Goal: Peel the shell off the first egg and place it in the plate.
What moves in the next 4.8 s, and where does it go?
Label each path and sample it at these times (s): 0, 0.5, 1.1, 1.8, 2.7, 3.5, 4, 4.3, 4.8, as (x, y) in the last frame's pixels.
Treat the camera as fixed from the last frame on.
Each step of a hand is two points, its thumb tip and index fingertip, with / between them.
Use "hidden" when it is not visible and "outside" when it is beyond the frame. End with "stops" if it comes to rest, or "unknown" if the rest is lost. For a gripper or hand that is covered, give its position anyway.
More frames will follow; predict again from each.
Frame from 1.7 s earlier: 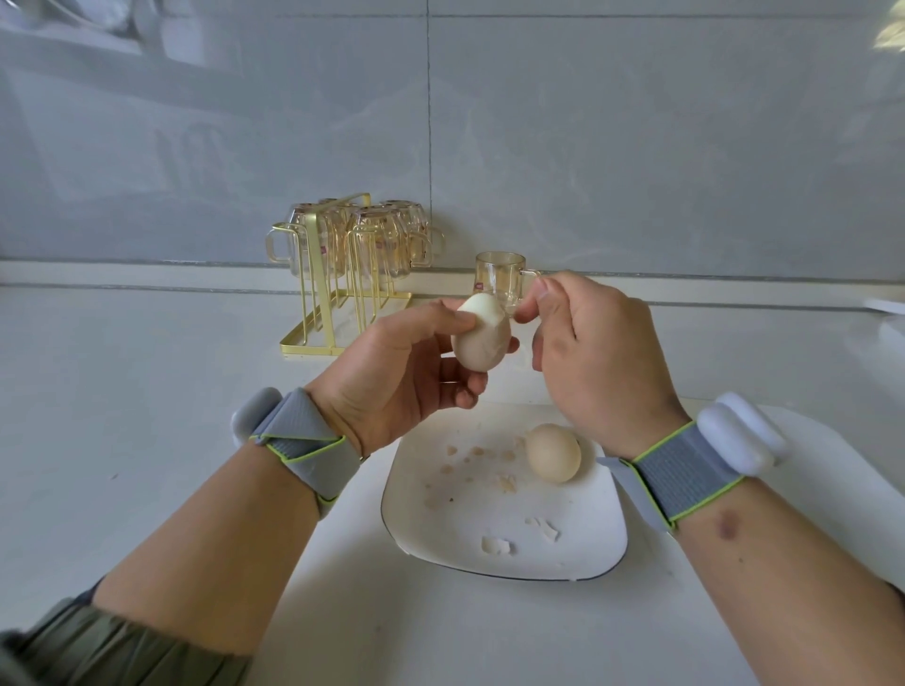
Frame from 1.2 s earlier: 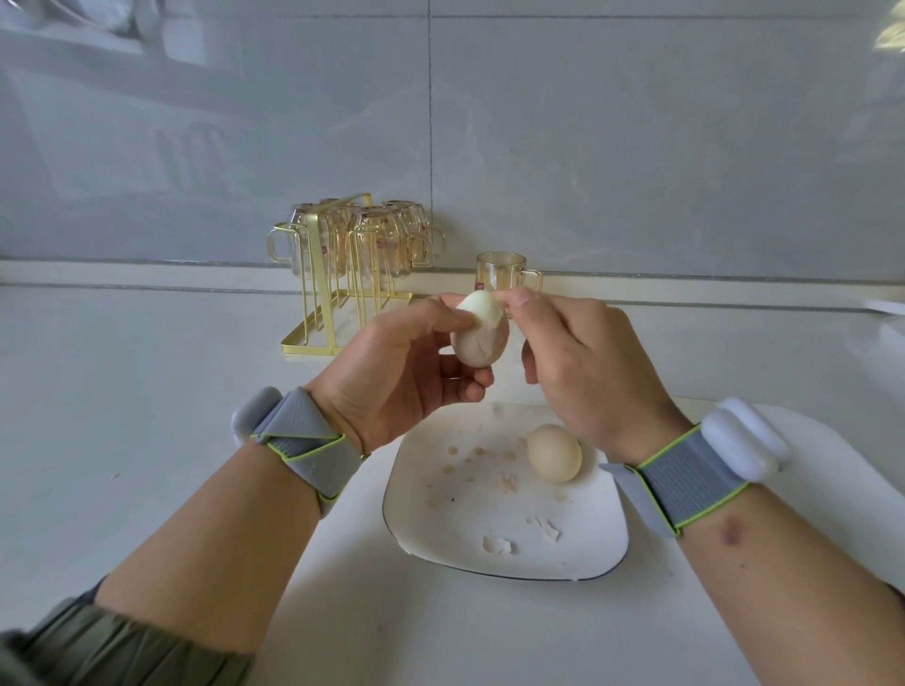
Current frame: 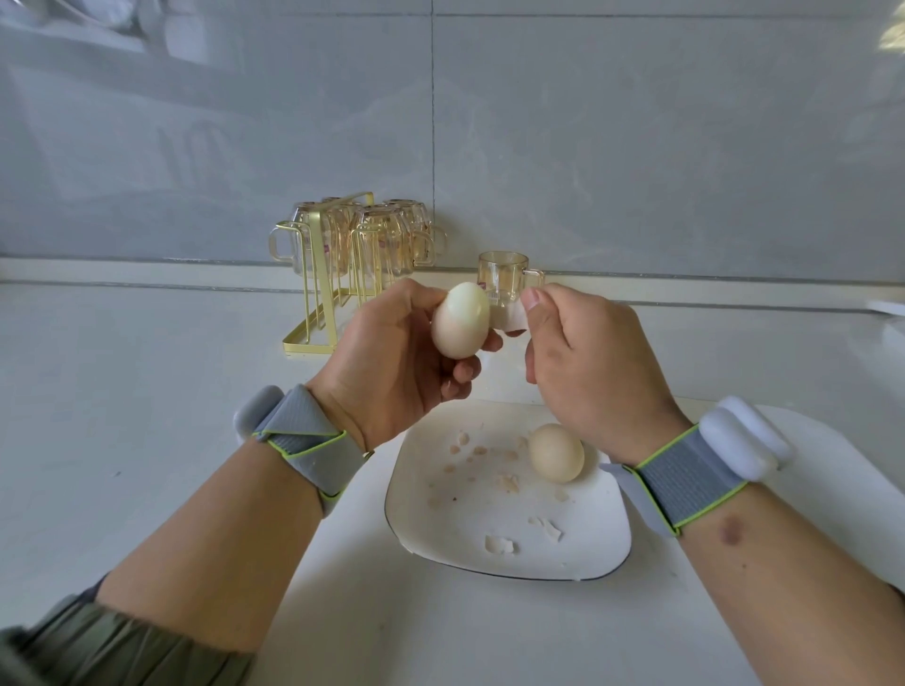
boiled egg: (461, 321) (451, 318) (430, 317) (437, 329) (441, 324) (466, 314) (481, 331) stops
left hand: (447, 301)/(487, 318) (447, 290)/(479, 323) (433, 288)/(438, 332) (447, 295)/(443, 334) (432, 294)/(448, 326) (463, 318)/(478, 305) (516, 374)/(509, 326) (518, 377)/(503, 328) (517, 375)/(496, 333)
right hand: (535, 285)/(537, 345) (536, 283)/(541, 345) (552, 277)/(550, 339) (583, 257)/(568, 314) (571, 260)/(546, 311) (529, 313)/(518, 341) (486, 297)/(528, 361) (490, 308)/(525, 368) (501, 314)/(520, 371)

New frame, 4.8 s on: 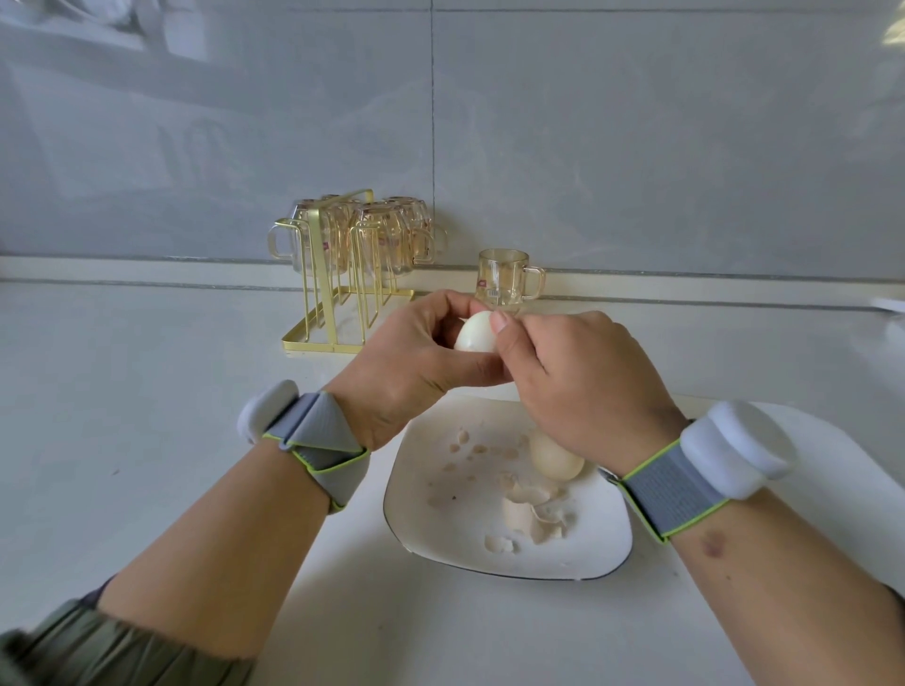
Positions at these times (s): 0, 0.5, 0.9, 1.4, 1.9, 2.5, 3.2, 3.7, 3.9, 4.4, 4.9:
boiled egg: (479, 335) (480, 335) (481, 337) (472, 324) (453, 310) (451, 300) (434, 286) (438, 283) (454, 289) (468, 302) (487, 314)
left hand: (517, 373)/(496, 330) (518, 373)/(492, 328) (523, 378)/(496, 329) (502, 359)/(486, 317) (447, 317)/(458, 291) (452, 304)/(453, 287) (415, 266)/(437, 282) (416, 265)/(442, 284) (433, 277)/(462, 291) (462, 291)/(490, 316) (491, 298)/(500, 318)
right hand: (500, 311)/(520, 369) (502, 300)/(536, 354) (504, 315)/(524, 355) (532, 302)/(563, 349) (547, 291)/(578, 337) (551, 290)/(583, 335) (560, 279)/(596, 328) (516, 299)/(562, 353) (497, 319)/(505, 319) (470, 317)/(470, 307) (498, 306)/(496, 292)

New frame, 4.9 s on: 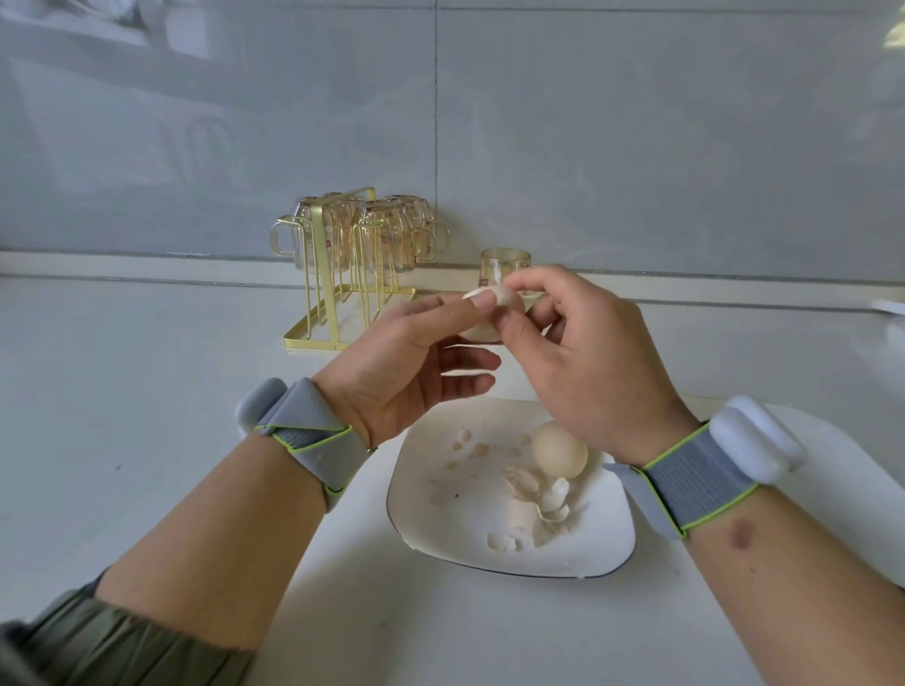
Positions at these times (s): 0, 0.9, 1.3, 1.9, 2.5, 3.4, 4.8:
boiled egg: (491, 313) (490, 319) (494, 324) (491, 329) (490, 324) (469, 310) (476, 308)
left hand: (495, 297)/(504, 316) (490, 296)/(508, 333) (488, 307)/(507, 329) (485, 319)/(500, 338) (477, 317)/(497, 328) (451, 298)/(501, 322) (462, 297)/(502, 319)
right hand: (502, 305)/(500, 290) (519, 292)/(502, 291) (532, 284)/(511, 298) (550, 281)/(529, 305) (585, 269)/(554, 281) (607, 252)/(576, 274) (483, 303)/(496, 259)

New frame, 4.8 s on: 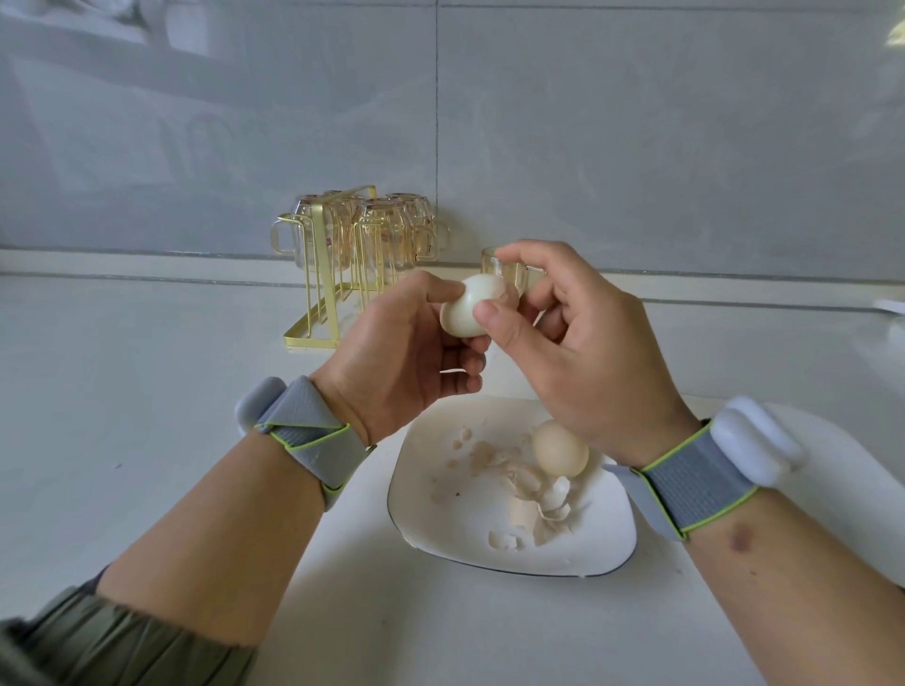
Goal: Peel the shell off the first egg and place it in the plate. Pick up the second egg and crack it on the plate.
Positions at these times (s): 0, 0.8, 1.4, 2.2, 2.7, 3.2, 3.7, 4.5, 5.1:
boiled egg: (477, 306) (469, 301) (482, 312) (498, 299) (505, 311) (514, 322) (571, 336) (670, 416) (672, 454)
left hand: (463, 295)/(503, 317) (456, 291)/(499, 313) (470, 305)/(498, 315) (463, 303)/(478, 286) (483, 308)/(480, 303) (473, 325)/(481, 313) (487, 344)/(497, 341) (510, 367)/(516, 370) (502, 365)/(512, 364)
right hand: (484, 300)/(497, 257) (555, 267)/(534, 273) (536, 285)/(512, 245) (500, 326)/(510, 273) (486, 322)/(511, 277) (518, 311)/(503, 306) (566, 313)/(560, 340) (645, 395)/(671, 412) (555, 408)/(562, 403)

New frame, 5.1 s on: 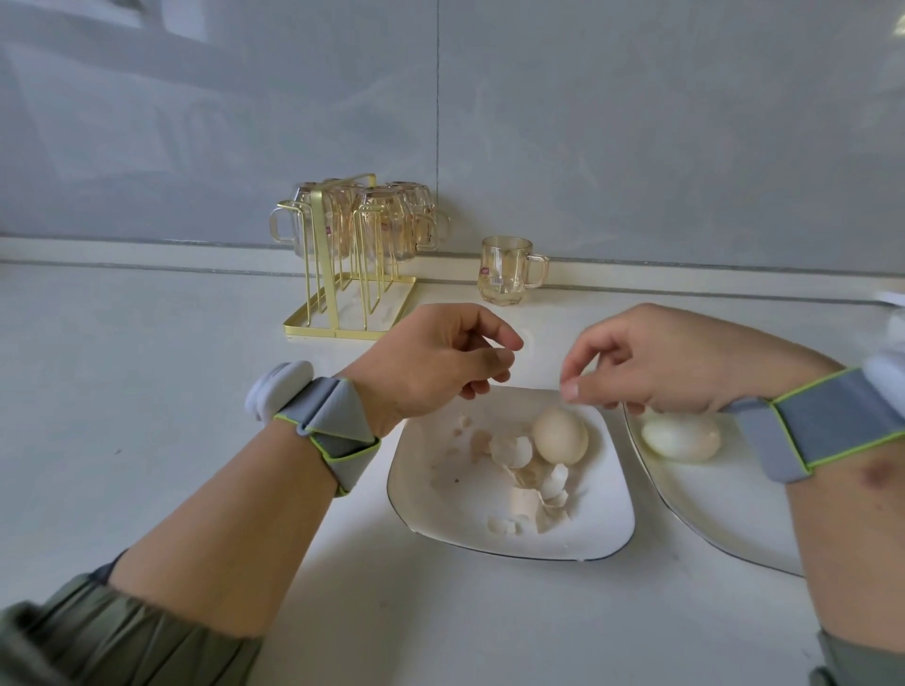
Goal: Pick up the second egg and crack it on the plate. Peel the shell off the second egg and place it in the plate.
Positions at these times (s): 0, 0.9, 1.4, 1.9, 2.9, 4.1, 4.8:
boiled egg: (560, 437) (517, 334) (430, 328) (410, 341) (519, 328) (510, 328) (511, 328)
left hand: (502, 353)/(511, 352) (520, 334)/(512, 329) (442, 337)/(434, 304) (416, 335)/(410, 316) (497, 321)/(510, 322) (496, 325)/(505, 315) (505, 332)/(509, 317)
right hand: (554, 395)/(562, 391) (508, 360)/(502, 304) (506, 348)/(501, 315) (515, 336)/(507, 322) (506, 322)/(517, 338) (509, 308)/(497, 327) (508, 317)/(507, 332)

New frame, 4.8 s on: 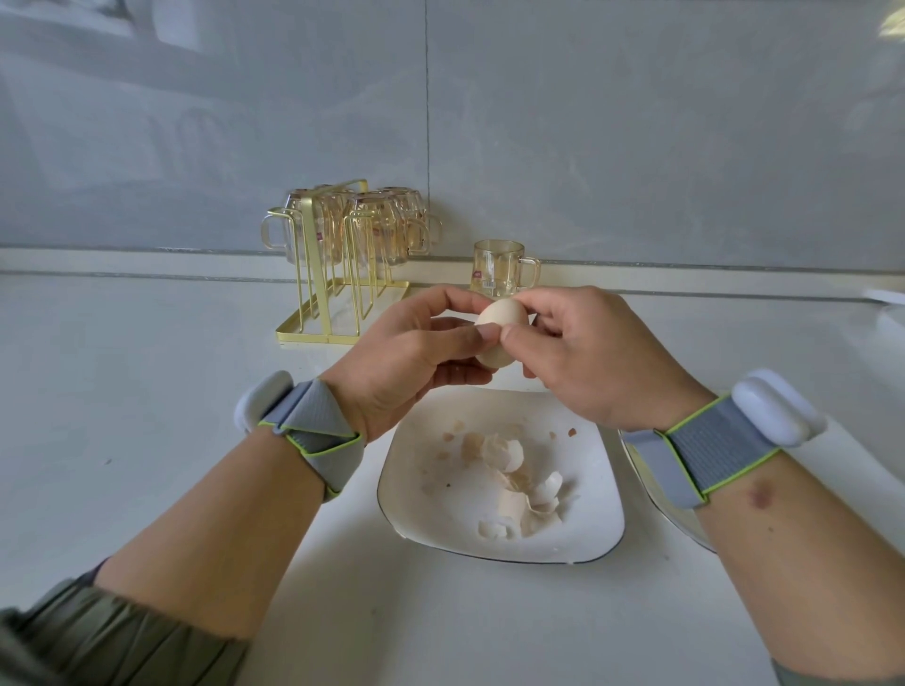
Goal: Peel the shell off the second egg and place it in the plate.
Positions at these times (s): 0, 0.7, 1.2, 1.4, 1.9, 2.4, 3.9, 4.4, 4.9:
boiled egg: (501, 332) (501, 332) (496, 325) (497, 326) (499, 324) (495, 323) (492, 307) (496, 314) (494, 319)
left hand: (494, 336)/(498, 320) (486, 324)/(495, 316) (480, 314)/(489, 308) (477, 311)/(487, 313) (488, 321)/(494, 314) (476, 301)/(483, 313) (475, 283)/(494, 316) (475, 284)/(486, 321) (475, 291)/(483, 323)
right hand: (497, 321)/(497, 335) (498, 315)/(493, 327) (499, 314)/(487, 321) (495, 319)/(490, 329) (496, 316)/(494, 329) (492, 332)/(491, 321) (487, 317)/(482, 270) (493, 320)/(478, 305) (487, 319)/(472, 297)

